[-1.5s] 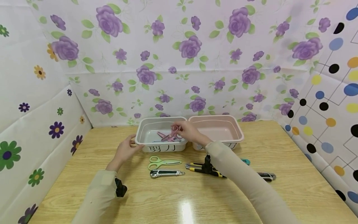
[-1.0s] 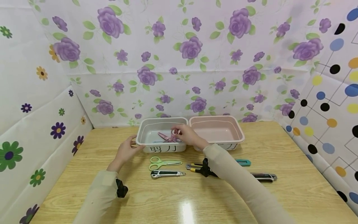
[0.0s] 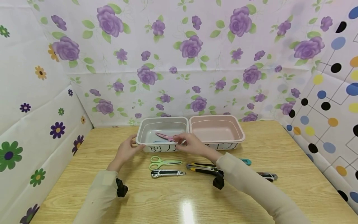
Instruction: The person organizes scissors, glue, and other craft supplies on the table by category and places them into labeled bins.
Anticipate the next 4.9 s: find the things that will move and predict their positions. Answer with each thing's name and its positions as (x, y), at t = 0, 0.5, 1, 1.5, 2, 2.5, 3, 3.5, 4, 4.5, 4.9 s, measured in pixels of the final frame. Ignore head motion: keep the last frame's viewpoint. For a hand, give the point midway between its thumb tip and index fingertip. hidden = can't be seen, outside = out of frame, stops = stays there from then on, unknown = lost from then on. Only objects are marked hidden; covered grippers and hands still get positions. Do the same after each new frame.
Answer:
light green scissors: (163, 162) (163, 162) (163, 162) (163, 163) (163, 163) (163, 163) (163, 162) (166, 161) (168, 160) (168, 161) (169, 155)
right hand: (172, 143) (173, 157) (175, 159) (171, 162) (171, 162) (171, 161) (172, 159) (175, 158) (177, 158) (178, 157) (179, 153)

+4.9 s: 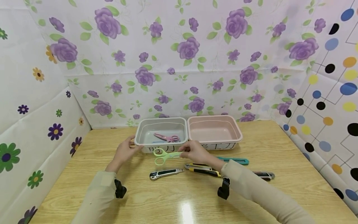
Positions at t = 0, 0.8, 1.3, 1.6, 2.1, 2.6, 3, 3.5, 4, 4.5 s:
light green scissors: (167, 156) (167, 145) (166, 140) (166, 135) (167, 134) (165, 135) (164, 137) (164, 140) stops
right hand: (177, 153) (176, 142) (175, 136) (176, 132) (175, 131) (171, 132) (170, 133) (169, 135) (170, 133) (167, 131)

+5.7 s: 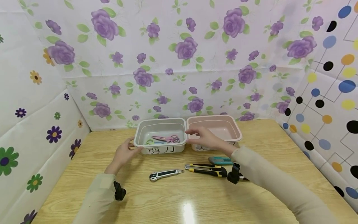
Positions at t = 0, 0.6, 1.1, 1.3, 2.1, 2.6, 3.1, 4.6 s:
pair of yellow and black utility knives: (205, 170) (205, 170) (205, 170) (205, 170) (205, 169) (206, 168) (206, 167) (206, 152)
right hand: (183, 136) (195, 150) (206, 161) (208, 164) (209, 169) (210, 167) (210, 165) (211, 150)

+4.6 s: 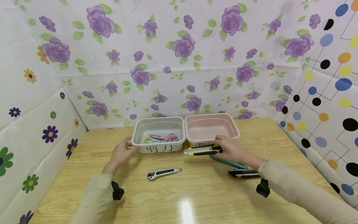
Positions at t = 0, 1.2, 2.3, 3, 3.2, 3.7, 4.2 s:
pair of yellow and black utility knives: (204, 151) (208, 136) (214, 130) (212, 133) stops
right hand: (209, 149) (213, 135) (219, 128) (216, 129) stops

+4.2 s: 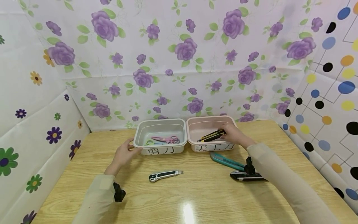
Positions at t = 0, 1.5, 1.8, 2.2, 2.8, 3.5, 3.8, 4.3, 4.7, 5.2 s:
teal utility knife: (230, 162) (230, 162) (230, 162) (230, 162) (228, 161) (227, 161) (226, 160) (222, 159) (218, 153) (214, 147)
right hand: (216, 133) (221, 152) (225, 156) (230, 159) (229, 162) (229, 160) (228, 159) (224, 159) (221, 153) (218, 146)

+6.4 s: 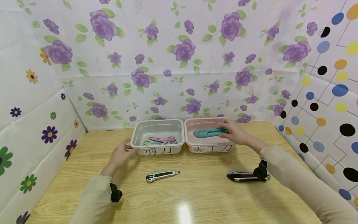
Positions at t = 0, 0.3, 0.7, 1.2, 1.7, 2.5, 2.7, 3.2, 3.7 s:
teal utility knife: (211, 133) (212, 131) (212, 131) (210, 132) (209, 133) (206, 136) (206, 137) (205, 137) (207, 139)
right hand: (214, 132) (215, 131) (214, 130) (213, 131) (212, 132) (208, 134) (207, 135) (207, 135) (207, 131)

